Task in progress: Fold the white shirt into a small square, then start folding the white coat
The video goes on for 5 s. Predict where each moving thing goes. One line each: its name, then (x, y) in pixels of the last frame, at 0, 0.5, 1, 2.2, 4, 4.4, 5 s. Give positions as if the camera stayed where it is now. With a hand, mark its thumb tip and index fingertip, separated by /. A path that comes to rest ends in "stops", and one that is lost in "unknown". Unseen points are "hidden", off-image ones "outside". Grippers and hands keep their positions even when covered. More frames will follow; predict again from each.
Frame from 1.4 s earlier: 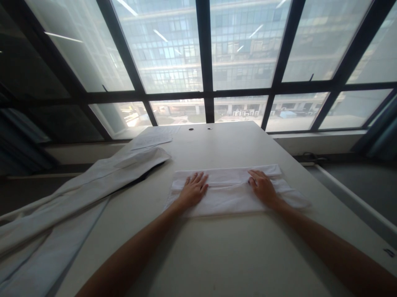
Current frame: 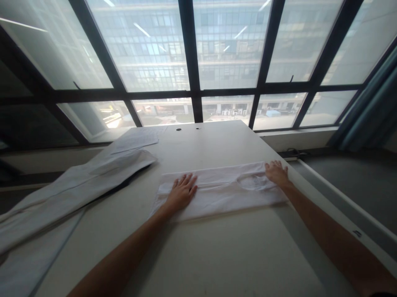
white shirt: (218, 191) (219, 191) (218, 191) (214, 188) (202, 193) stops
left hand: (196, 186)/(196, 177) (196, 186)/(196, 177) (196, 186)/(196, 177) (248, 184)/(246, 174) (230, 171)/(228, 170) unknown
right hand: (266, 164)/(268, 163) (248, 171)/(247, 164) (270, 161)/(269, 166) (261, 166)/(257, 159) (240, 206)/(227, 189) (231, 207)/(227, 188) (242, 188)/(240, 178)

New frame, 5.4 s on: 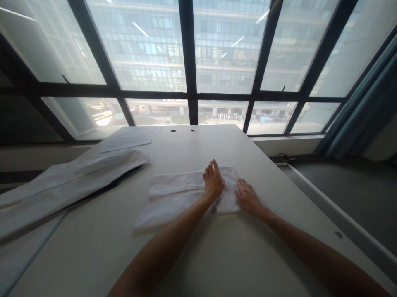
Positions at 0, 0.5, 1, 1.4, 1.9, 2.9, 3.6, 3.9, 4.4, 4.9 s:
left hand: (222, 179)/(220, 163) (232, 188)/(231, 176) (233, 190)/(233, 177) (216, 172)/(218, 165) (214, 168)/(215, 163) (224, 178)/(224, 170) (221, 180)/(223, 170) (219, 175)/(217, 168) (221, 173)/(221, 166) (193, 185)/(190, 175)
right hand: (237, 190)/(235, 180) (230, 172)/(228, 166) (232, 187)/(226, 175) (238, 197)/(230, 183) (227, 215)/(219, 193) (229, 184)/(226, 174) (222, 178)/(220, 170) (227, 179)/(226, 171) (223, 184)/(221, 172) (221, 184)/(220, 176)

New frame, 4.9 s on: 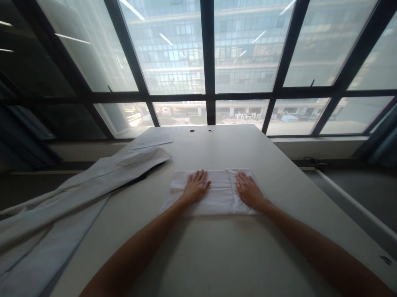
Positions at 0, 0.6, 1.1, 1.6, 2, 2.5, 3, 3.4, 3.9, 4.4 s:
white shirt: (213, 192) (212, 193) (212, 193) (212, 193) (213, 192) (224, 192) (229, 191) stops
left hand: (209, 182)/(207, 173) (176, 184)/(176, 180) (175, 185)/(170, 189) (179, 184)/(173, 188) (177, 183)/(175, 174) (207, 176)/(211, 170) (224, 187)/(227, 185) (227, 187)/(229, 175) (207, 210)/(208, 187) (200, 212)/(205, 191)
right hand: (237, 184)/(236, 175) (239, 185)/(237, 176) (238, 185)/(236, 176) (238, 185)/(237, 176) (238, 185)/(236, 176) (237, 184)/(236, 176) (237, 184)/(235, 176) (237, 184)/(235, 176) (237, 184)/(235, 176) (225, 211)/(211, 201)

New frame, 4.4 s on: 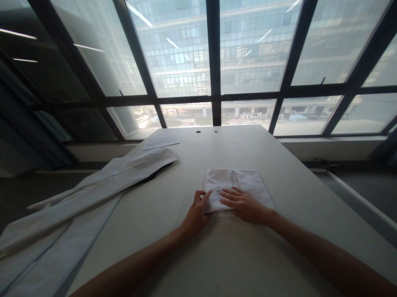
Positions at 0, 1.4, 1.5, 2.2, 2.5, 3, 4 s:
left hand: (207, 212)/(213, 192) (211, 169)/(214, 169) (213, 170)/(217, 168) (231, 185)/(232, 175) (231, 185)/(232, 175) (229, 183)/(230, 174) (233, 187)/(231, 177)
right hand: (233, 212)/(219, 202) (237, 217)/(222, 217) (237, 217)/(222, 217) (229, 213)/(220, 209) (220, 242)/(208, 219) (207, 245)/(203, 219) (259, 180)/(263, 185)

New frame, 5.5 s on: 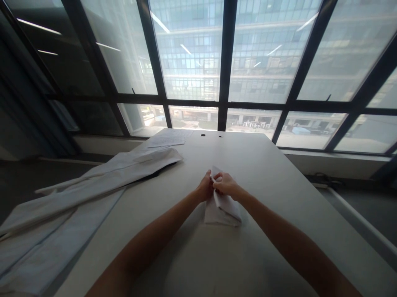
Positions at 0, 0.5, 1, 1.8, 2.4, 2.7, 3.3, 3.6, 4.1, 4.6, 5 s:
white shirt: (222, 200) (221, 197) (222, 200) (225, 192) (224, 187) (225, 189) (223, 188) (222, 189) (224, 191) stops
right hand: (214, 186)/(213, 180) (225, 220)/(216, 201) (229, 237)/(219, 215) (217, 230)/(215, 227) (221, 183)/(228, 177) (234, 186)/(243, 180) (252, 180)/(249, 184) (246, 181)/(246, 187) (247, 183)/(246, 185) (232, 188)/(229, 179) (231, 199)/(234, 185)

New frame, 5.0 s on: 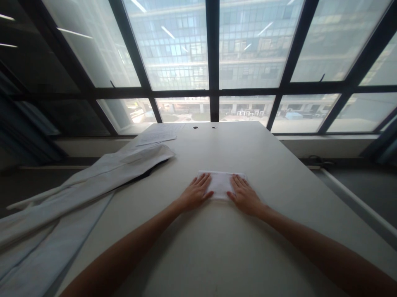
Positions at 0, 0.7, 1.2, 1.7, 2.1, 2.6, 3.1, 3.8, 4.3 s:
white shirt: (221, 185) (219, 186) (240, 166) (242, 164) (256, 151) (261, 141) stops
left hand: (213, 192)/(212, 178) (185, 176)/(190, 174) (187, 176)/(192, 174) (190, 177)/(193, 175) (191, 178)/(194, 176) (191, 179)/(194, 177) (193, 179)/(195, 176) (201, 190)/(203, 181) (201, 192)/(204, 181)
right hand: (228, 192)/(231, 178) (213, 200)/(207, 194) (238, 178)/(236, 175) (222, 183)/(226, 170) (241, 164)/(243, 156) (251, 152)/(251, 146) (255, 154)/(258, 152) (236, 168)/(239, 161) (204, 194)/(202, 182)

